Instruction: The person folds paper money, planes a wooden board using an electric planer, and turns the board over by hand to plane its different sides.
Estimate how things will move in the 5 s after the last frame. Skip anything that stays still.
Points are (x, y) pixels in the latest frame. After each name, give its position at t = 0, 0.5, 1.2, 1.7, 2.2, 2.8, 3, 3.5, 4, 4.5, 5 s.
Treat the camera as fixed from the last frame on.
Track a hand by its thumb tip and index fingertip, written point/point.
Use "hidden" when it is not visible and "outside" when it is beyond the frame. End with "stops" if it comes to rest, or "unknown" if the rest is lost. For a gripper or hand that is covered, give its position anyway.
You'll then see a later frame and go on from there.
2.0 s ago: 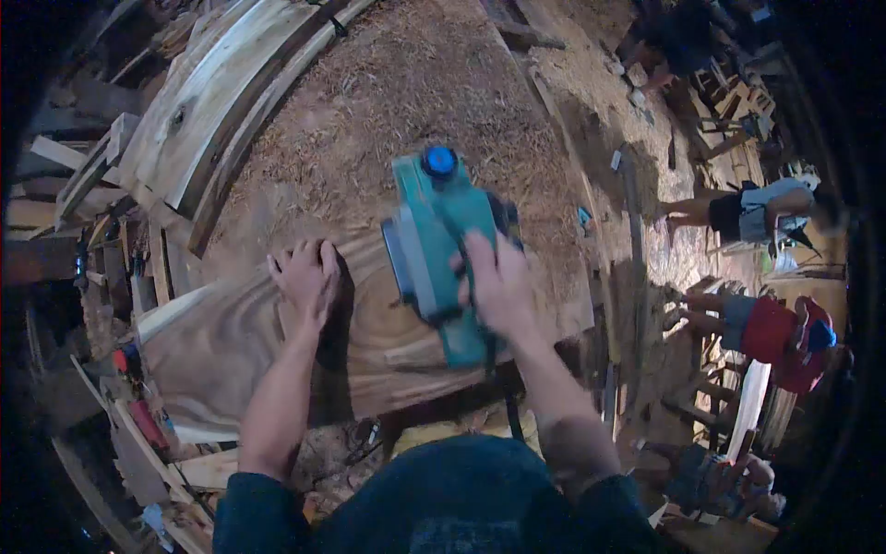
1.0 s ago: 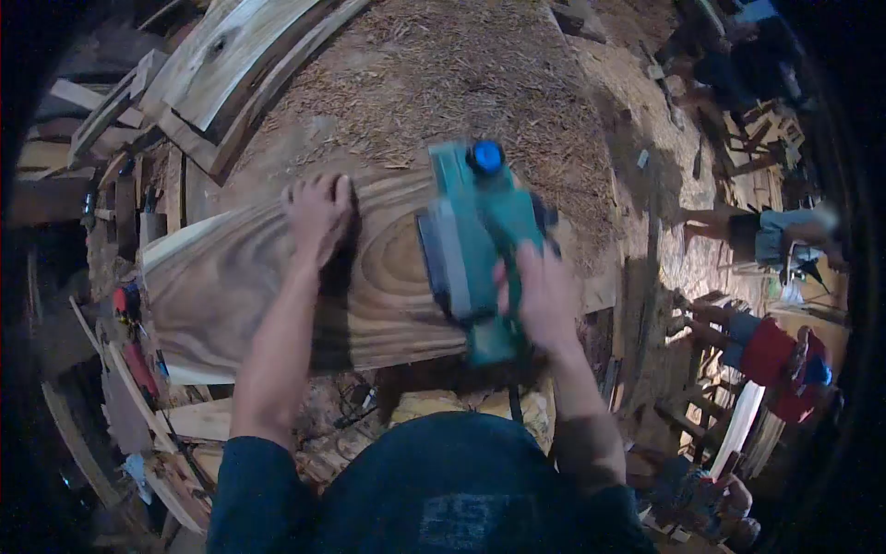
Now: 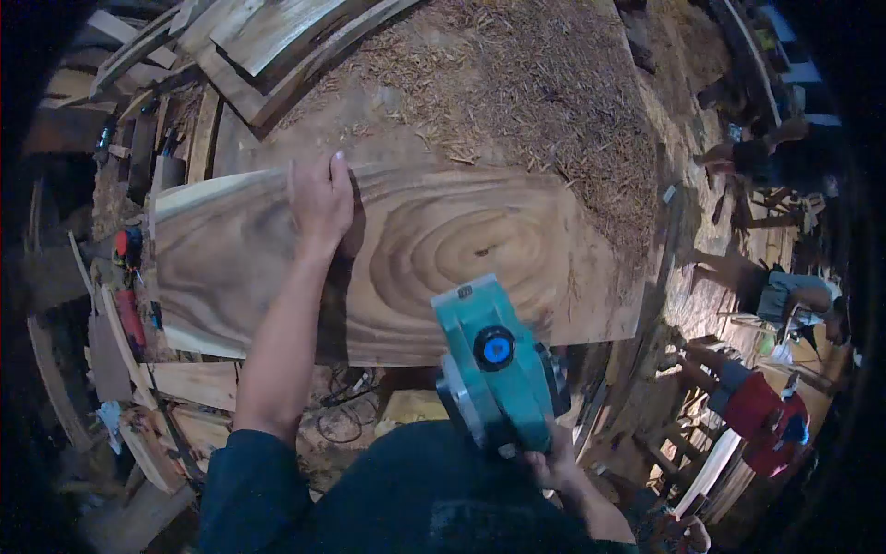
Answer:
teal electric planer with blue knob: (498, 377) (462, 234) (511, 219) (534, 367) (534, 206) (613, 261) (599, 258) (601, 256) (597, 254) (619, 266) (620, 269)
wide wooden board with swirling grain: (353, 263) (357, 270) (375, 277) (387, 266) (384, 277) (391, 278) (402, 301) (464, 359) (482, 340) (458, 336) (306, 348)
left hand: (338, 156)/(336, 162) (339, 156)/(339, 163) (399, 163)/(386, 159) (433, 164)/(418, 158) (428, 171)/(413, 168) (441, 365)/(467, 331) (434, 383)/(466, 349) (402, 441)/(450, 374) (414, 424)/(463, 352) (413, 418)/(474, 351) (387, 423)/(407, 399)
right hand: (521, 446)/(525, 416) (496, 248)/(496, 233) (578, 229)/(564, 236) (580, 426)/(572, 419) (594, 220)/(590, 209) (661, 284)/(661, 273) (654, 285)/(655, 272) (662, 288)/(662, 273) (656, 283)/(660, 268) (687, 306)/(716, 298) (484, 301)/(497, 253)

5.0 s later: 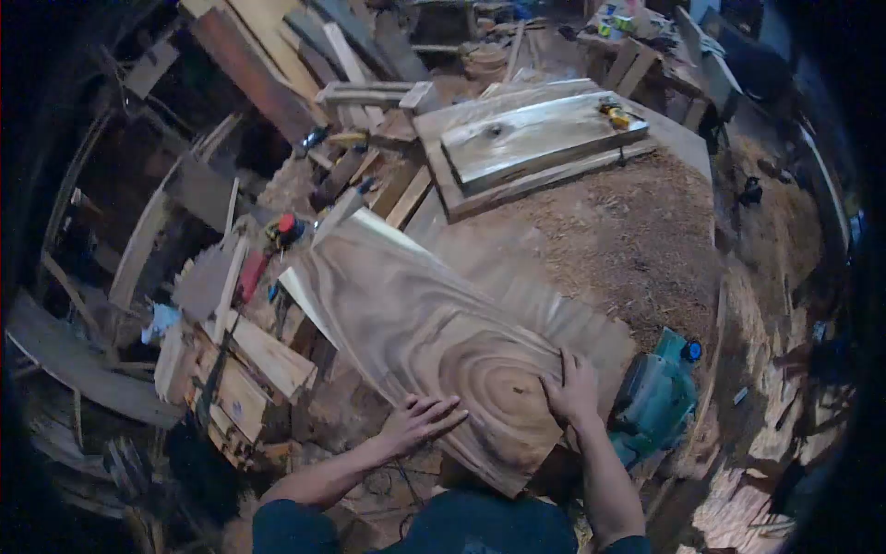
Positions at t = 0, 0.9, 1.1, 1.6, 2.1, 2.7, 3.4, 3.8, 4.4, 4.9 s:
wide wooden board with swirling grain: (422, 346) (418, 344) (406, 351) (399, 379) (268, 469) (246, 464) (242, 464) (243, 465) (380, 440) (424, 384)
left hand: (437, 428)/(464, 414) (414, 425)/(416, 421) (403, 429)/(410, 422) (367, 445)/(378, 437) (222, 466)/(249, 460) (190, 448)/(218, 441) (184, 445)/(212, 441) (184, 442)/(215, 440) (327, 476)/(355, 489) (403, 466)/(416, 480)
right hand: (545, 377)/(566, 350) (534, 397)/(554, 381) (523, 420)/(545, 407) (469, 484)/(494, 479) outside outside outside outside outside/(493, 539) (496, 509)/(511, 503)

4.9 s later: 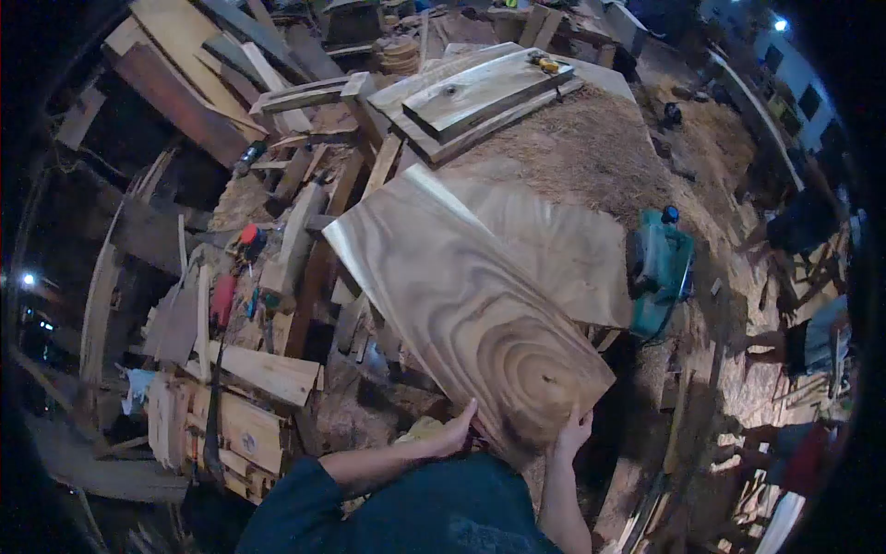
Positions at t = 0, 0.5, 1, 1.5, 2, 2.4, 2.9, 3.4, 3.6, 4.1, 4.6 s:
teal electric planer with blue knob: (660, 270) (660, 270) (662, 265) (664, 268) (542, 307) (496, 300) (423, 222) (472, 269) (418, 202) (535, 303) (449, 182)
wide wooden board with swirling grain: (464, 307) (448, 239) (444, 254) (465, 250) (447, 222) (447, 222) (470, 254) (456, 237) (468, 244) (469, 244) (482, 254)
left hand: (474, 399)/(487, 415) (380, 260)/(376, 260) (311, 232)/(289, 236) (341, 245)/(315, 252) (500, 257)/(500, 245) (476, 246)/(465, 241) (348, 228)/(336, 228) stops
right hand: (578, 403)/(585, 395) (591, 291)/(597, 284) (681, 272)/(692, 270) (677, 244)/(678, 244) (554, 331)/(559, 309) (500, 323)/(502, 302) (416, 196)/(421, 203) (482, 267)/(486, 258) (408, 167)/(416, 177) (558, 314)/(558, 298) (442, 152)/(446, 161)

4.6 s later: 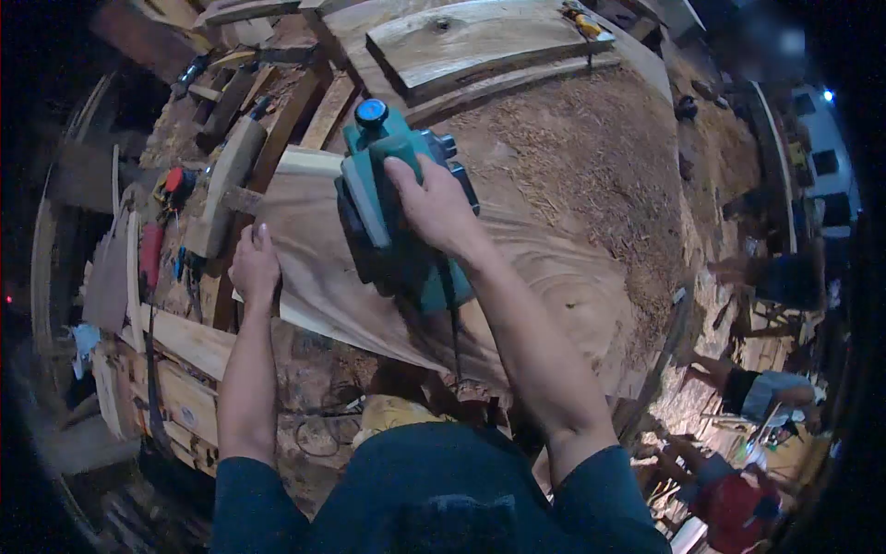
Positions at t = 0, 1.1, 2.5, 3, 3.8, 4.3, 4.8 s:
teal electric planer with blue knob: (404, 201) (528, 340) (654, 318) (643, 311) (651, 315) stops
wide wooden board with swirling grain: (436, 277) (436, 274) (428, 282) (361, 301) (273, 329) (344, 398) (386, 238)
left hand: (263, 226)/(252, 227) (264, 226)/(250, 227) (511, 382)/(513, 388) (382, 422)/(377, 408) (252, 492)/(214, 470) (167, 403)/(160, 395) (242, 180)/(230, 144)
right hand: (398, 170)/(404, 173) (549, 381)/(551, 360) (681, 306)/(681, 301) (675, 297)/(679, 291) (451, 364)/(474, 314) (570, 396)/(594, 363) (595, 287)/(615, 284)

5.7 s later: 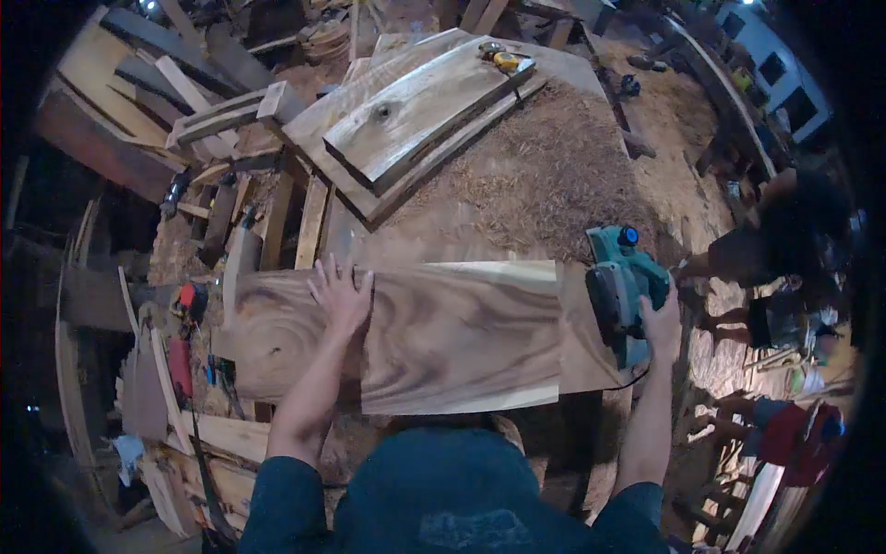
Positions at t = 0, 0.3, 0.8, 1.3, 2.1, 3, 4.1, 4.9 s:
teal electric planer with blue knob: (626, 291) (622, 306) (506, 415) (453, 289) (487, 292) (543, 337) (604, 367) (617, 305)
wide wooden board with swirling grain: (399, 337) (401, 338) (398, 336) (397, 339) (400, 338) (400, 334) (395, 331) (380, 337)
left hand: (369, 276)/(346, 256) (370, 276)/(351, 262) (365, 272)/(351, 263) (356, 269)/(349, 263) (374, 264)/(360, 262) (413, 266)/(388, 259) (415, 271)/(391, 260) (237, 403)/(238, 402)
right hand: (647, 295)/(667, 282) (633, 301)/(634, 295) (512, 456)/(525, 437) (458, 291)/(459, 285) (500, 288)/(502, 290) (562, 346)/(560, 336) (639, 375)/(638, 374) (627, 312)/(648, 296)

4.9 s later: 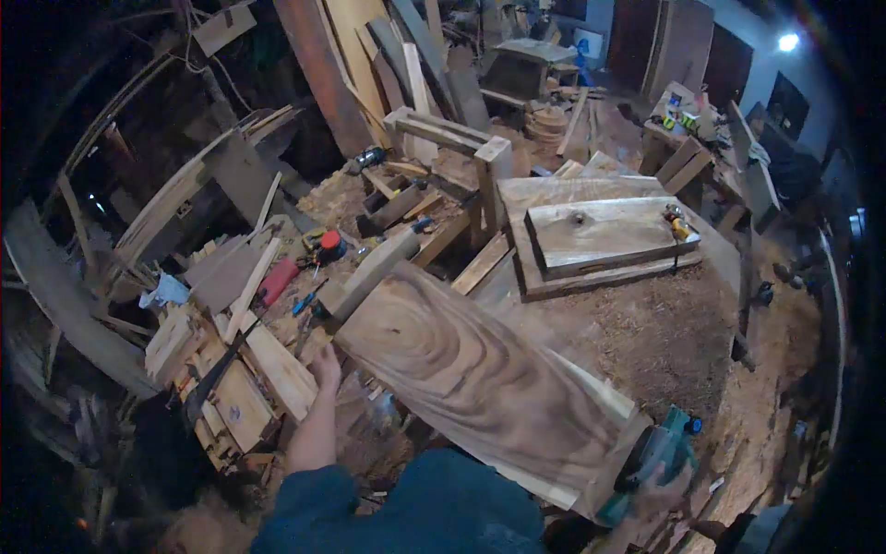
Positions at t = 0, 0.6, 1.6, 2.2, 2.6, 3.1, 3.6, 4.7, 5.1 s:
wide wooden board with swirling grain: (473, 381) (498, 386) (501, 372) (551, 445) (594, 465) (601, 459) (614, 436) (627, 442) (644, 449)
left hand: (327, 341)/(325, 341) (401, 281)/(398, 285) (419, 198)/(428, 211) (551, 252)/(571, 277) (645, 317)/(647, 319) (495, 484)/(502, 478) (488, 383)/(523, 397) (512, 462)/(535, 443) (537, 465)/(566, 465)
right hand: (664, 462)/(685, 458) (590, 452)/(612, 445) (612, 485)/(638, 484) outside outside outside outside outside outside

